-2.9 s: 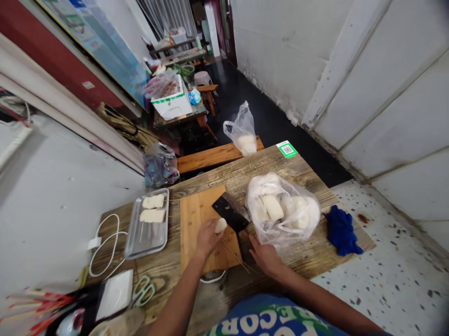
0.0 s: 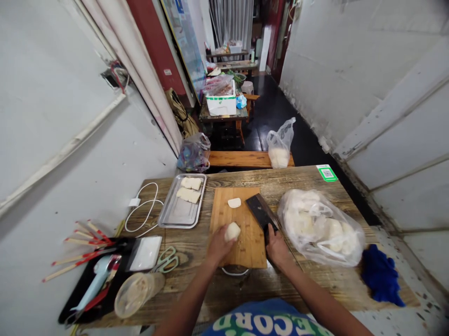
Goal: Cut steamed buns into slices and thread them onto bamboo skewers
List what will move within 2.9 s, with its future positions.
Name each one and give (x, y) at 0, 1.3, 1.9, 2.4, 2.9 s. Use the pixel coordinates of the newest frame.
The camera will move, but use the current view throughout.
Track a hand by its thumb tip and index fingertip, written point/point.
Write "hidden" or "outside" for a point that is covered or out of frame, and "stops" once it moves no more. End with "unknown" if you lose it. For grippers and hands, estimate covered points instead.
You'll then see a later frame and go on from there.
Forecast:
cleaver with wooden handle: (264, 217) (249, 236) (252, 234) (252, 234) (249, 230)
left hand: (234, 239)/(229, 226) (238, 240)/(243, 236) stops
right hand: (274, 242)/(271, 225) (274, 257)/(266, 247) (276, 256)/(268, 250) (277, 254)/(270, 253) (268, 245)/(265, 244)

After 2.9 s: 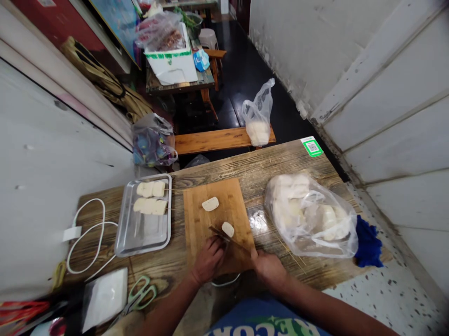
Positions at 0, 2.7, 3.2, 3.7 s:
cleaver with wooden handle: (234, 243) (227, 256) (218, 251) hidden
white steamed bun: (222, 241) (214, 244) (214, 243) (209, 249)
left hand: (222, 255)/(226, 251) (210, 261)/(215, 254) (210, 261)/(215, 253) (205, 271)/(210, 262)
right hand: (259, 261)/(255, 258) (260, 277)/(252, 275) (246, 267)/(242, 266) unknown

